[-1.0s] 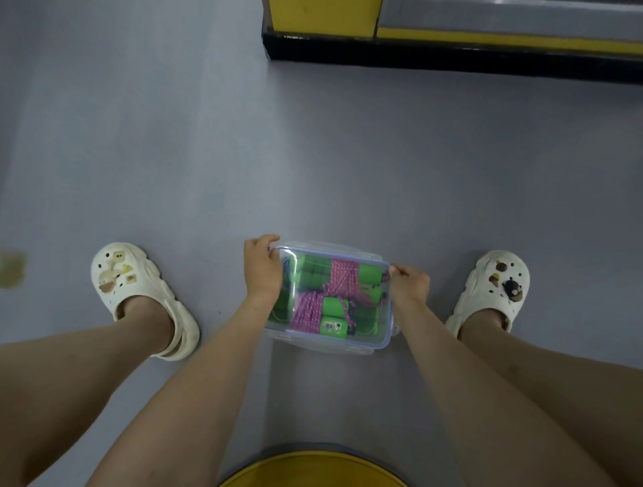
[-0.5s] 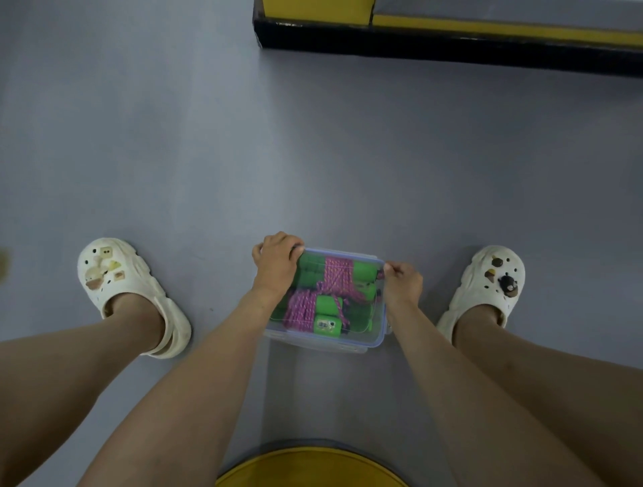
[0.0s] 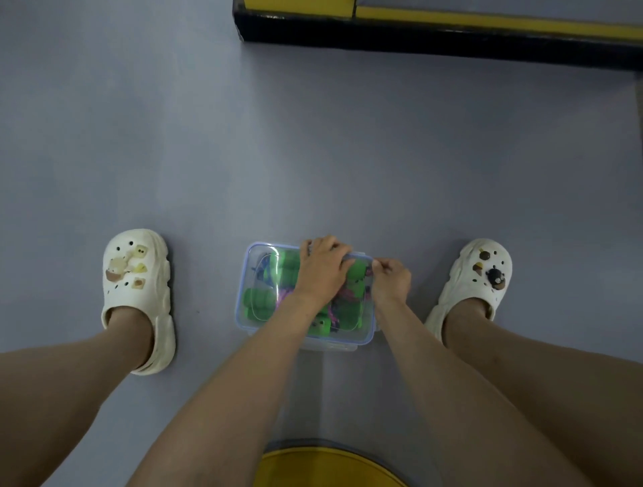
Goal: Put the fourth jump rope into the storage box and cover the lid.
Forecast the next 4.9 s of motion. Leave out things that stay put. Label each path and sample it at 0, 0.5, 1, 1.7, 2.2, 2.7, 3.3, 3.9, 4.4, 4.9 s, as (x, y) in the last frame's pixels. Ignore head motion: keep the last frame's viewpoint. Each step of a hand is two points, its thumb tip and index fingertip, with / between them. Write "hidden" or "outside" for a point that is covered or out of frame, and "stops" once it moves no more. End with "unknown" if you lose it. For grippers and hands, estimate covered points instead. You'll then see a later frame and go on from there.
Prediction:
clear lidded storage box of jump ropes: (306, 295) (309, 294) (323, 307) (329, 310) (331, 309) (329, 311) (332, 311) (330, 316) (323, 285) (317, 286)
left hand: (352, 255)/(349, 250) (354, 246)/(353, 249) (295, 243)/(291, 242) (296, 242)/(296, 238) (302, 239)/(310, 223) (315, 238)/(318, 236) (345, 234)/(344, 235) (324, 239)/(323, 242) (256, 256)/(258, 260) (279, 234)/(255, 244)
right hand: (378, 263)/(372, 264) (378, 260)/(371, 261) (385, 269)/(376, 281) (369, 249)/(372, 247) (370, 249)/(371, 250) (366, 250)/(368, 250) (365, 250)/(366, 250) (360, 255)/(373, 246) (366, 257)/(375, 259) (369, 242)/(373, 260)

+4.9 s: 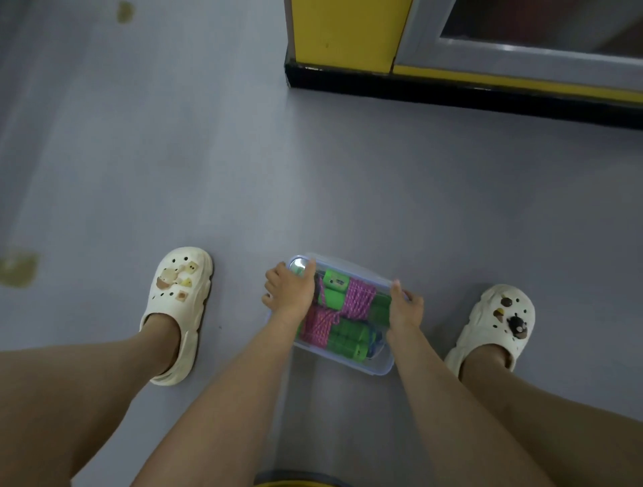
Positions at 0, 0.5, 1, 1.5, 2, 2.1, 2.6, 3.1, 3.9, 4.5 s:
clear lidded storage box of jump ropes: (337, 314) (336, 315) (335, 315) (337, 313) (335, 315) (336, 316) (316, 313) (316, 313) (319, 261) (324, 211)
left hand: (306, 261)/(282, 268) (316, 257)/(296, 259) (315, 254)/(296, 258) (313, 249)/(293, 251) (292, 293)/(292, 324) (293, 293)/(285, 306) (281, 289)/(278, 288) (285, 304)/(280, 319) (285, 300)/(283, 312) (300, 258)/(301, 256)
right hand: (391, 276)/(394, 295) (384, 276)/(393, 291) (386, 276)/(389, 290) (384, 282)/(384, 298) (370, 277)/(377, 279) (371, 286)/(384, 299) (343, 303)/(348, 305) (351, 303)/(351, 326) (351, 281)/(349, 284) (349, 247)/(340, 245)

